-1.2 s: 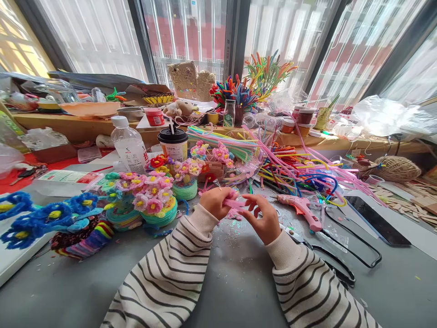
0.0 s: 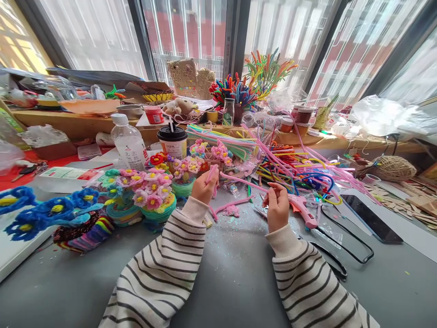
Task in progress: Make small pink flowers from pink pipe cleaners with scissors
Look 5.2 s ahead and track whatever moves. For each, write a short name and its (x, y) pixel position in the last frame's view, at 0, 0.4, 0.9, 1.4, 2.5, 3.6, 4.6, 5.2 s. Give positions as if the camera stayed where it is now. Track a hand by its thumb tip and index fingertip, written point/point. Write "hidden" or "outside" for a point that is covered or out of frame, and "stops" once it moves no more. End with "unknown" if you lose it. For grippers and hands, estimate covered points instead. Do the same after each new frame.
pink pipe cleaner: (240, 181) (236, 183) (235, 183) (241, 191) (232, 194) (232, 194) (234, 188) (232, 186)
left hand: (217, 173)/(219, 185) (220, 178)/(222, 179) (218, 174)/(220, 178) (231, 188)/(231, 194) (232, 194)/(233, 195) (229, 191)/(228, 196) (227, 182)/(228, 185) (229, 184)/(227, 191)
right hand: (271, 189)/(270, 185) (264, 190)/(262, 187) (263, 188)/(261, 185) (261, 188)/(253, 189) (244, 198)/(241, 201) (244, 201)/(242, 197) (250, 196)/(248, 189) (246, 196)/(246, 195)

